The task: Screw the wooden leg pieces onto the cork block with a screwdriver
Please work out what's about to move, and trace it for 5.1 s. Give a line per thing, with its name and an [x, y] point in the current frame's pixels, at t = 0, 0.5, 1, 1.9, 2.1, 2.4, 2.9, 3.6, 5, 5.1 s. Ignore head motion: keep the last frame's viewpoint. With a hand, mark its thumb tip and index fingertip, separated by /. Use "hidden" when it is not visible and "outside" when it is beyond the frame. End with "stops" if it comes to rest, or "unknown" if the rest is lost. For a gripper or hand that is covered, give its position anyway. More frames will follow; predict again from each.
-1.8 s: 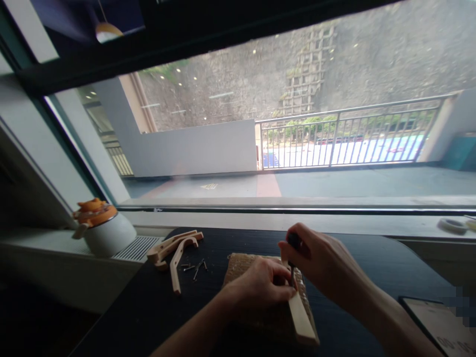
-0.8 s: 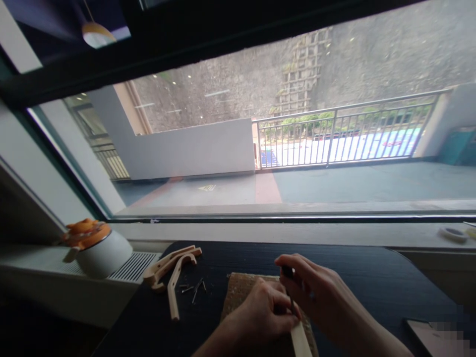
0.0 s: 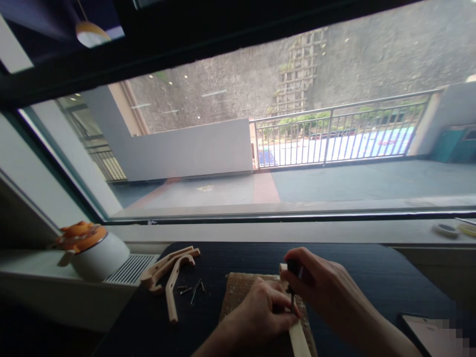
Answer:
black-handled screwdriver: [294, 277] [289, 281] [293, 281] [295, 282] [294, 283] [293, 282] [293, 291] [289, 286] [286, 287] [283, 286]
right hand: [286, 271]/[285, 266] [290, 274]/[279, 264] [287, 275]/[276, 258] [287, 275]/[275, 258] [286, 276]/[274, 260] [285, 275]/[275, 260] [288, 282]/[291, 288] [282, 273]/[279, 276] [284, 283]/[269, 264] [280, 284]/[270, 269]

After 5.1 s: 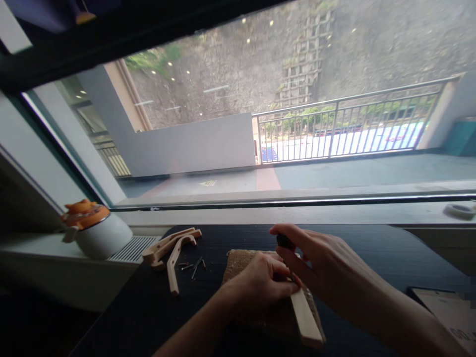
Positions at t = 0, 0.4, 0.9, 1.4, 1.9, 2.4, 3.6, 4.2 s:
black-handled screwdriver: [286, 249] [292, 242] [292, 240] [291, 246] [282, 249] [297, 246] [301, 248] [298, 252]
right hand: [282, 247]/[273, 234] [285, 238]/[283, 230] [286, 238]/[285, 228] [285, 240]/[280, 234] [285, 245]/[270, 229] [293, 241]/[288, 236] [291, 237]/[291, 238] [290, 244]/[287, 244]

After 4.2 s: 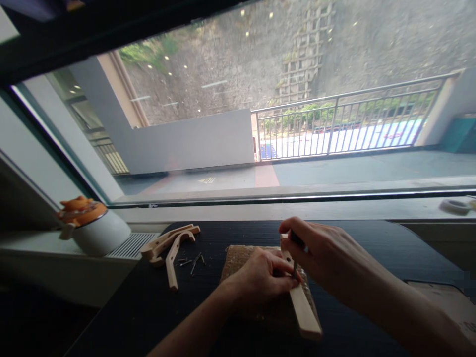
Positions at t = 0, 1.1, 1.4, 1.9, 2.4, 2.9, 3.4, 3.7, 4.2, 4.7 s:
black-handled screwdriver: [297, 247] [299, 246] [297, 244] [288, 245] [295, 238] [294, 236] [290, 244] [297, 238] [295, 239] [289, 241]
right hand: [288, 239]/[285, 239] [290, 241]/[279, 230] [286, 235]/[287, 237] [287, 239]/[272, 227] [285, 231]/[286, 227] [285, 231]/[286, 226] [287, 235]/[275, 225] [288, 231]/[291, 229] [287, 232]/[286, 228] [286, 237]/[276, 230]

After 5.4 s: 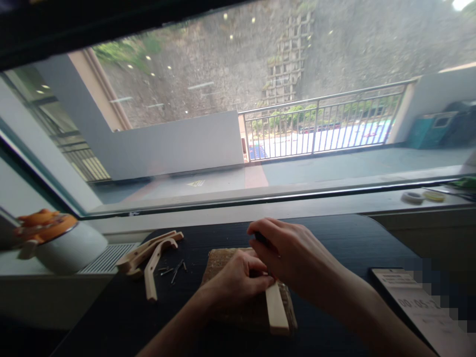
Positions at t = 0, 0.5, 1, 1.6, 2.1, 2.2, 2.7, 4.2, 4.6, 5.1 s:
right hand: [256, 240]/[251, 238] [259, 234]/[259, 233] [256, 230]/[261, 234] [260, 232]/[257, 231] [259, 236]/[248, 230] [256, 235]/[252, 233] [260, 243]/[245, 233] [257, 242]/[246, 230] [252, 238]/[254, 236] [256, 240]/[245, 233]

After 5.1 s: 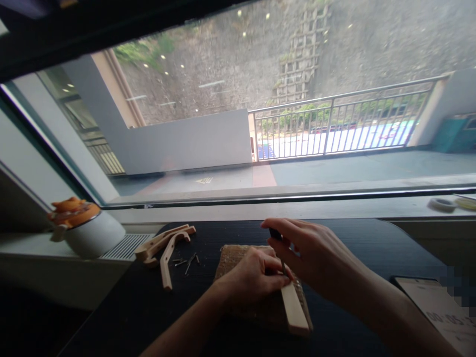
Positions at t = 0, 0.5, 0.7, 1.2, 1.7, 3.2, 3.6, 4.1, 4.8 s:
left hand: [291, 282]/[295, 287] [283, 277]/[293, 279] [277, 285]/[287, 276] [277, 285]/[284, 276] [285, 278]/[290, 282] [289, 279]/[292, 286] [289, 279]/[294, 285] [290, 280]/[294, 283] [287, 281]/[291, 286]
right hand: [275, 238]/[264, 230] [272, 231]/[275, 232] [273, 233]/[277, 233] [272, 232]/[276, 231] [271, 236]/[270, 236] [276, 238]/[272, 232] [275, 238]/[270, 231] [274, 234]/[281, 232] [272, 232]/[283, 237]

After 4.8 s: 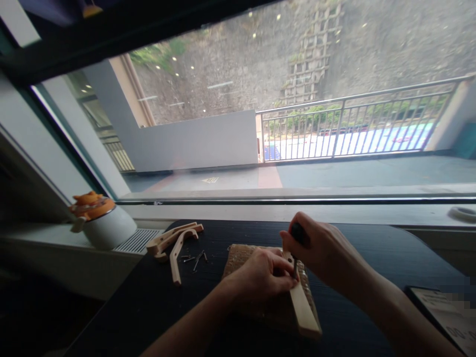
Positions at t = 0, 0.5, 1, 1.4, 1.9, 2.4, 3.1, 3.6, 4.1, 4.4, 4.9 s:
right hand: [283, 233]/[293, 238] [285, 239]/[280, 235] [286, 237]/[282, 230] [285, 232]/[288, 231] [281, 235]/[277, 232] [293, 234]/[284, 230] [288, 235]/[280, 227] [288, 229]/[294, 232] [283, 235]/[284, 232] [287, 233]/[289, 233] [284, 230]/[289, 232]

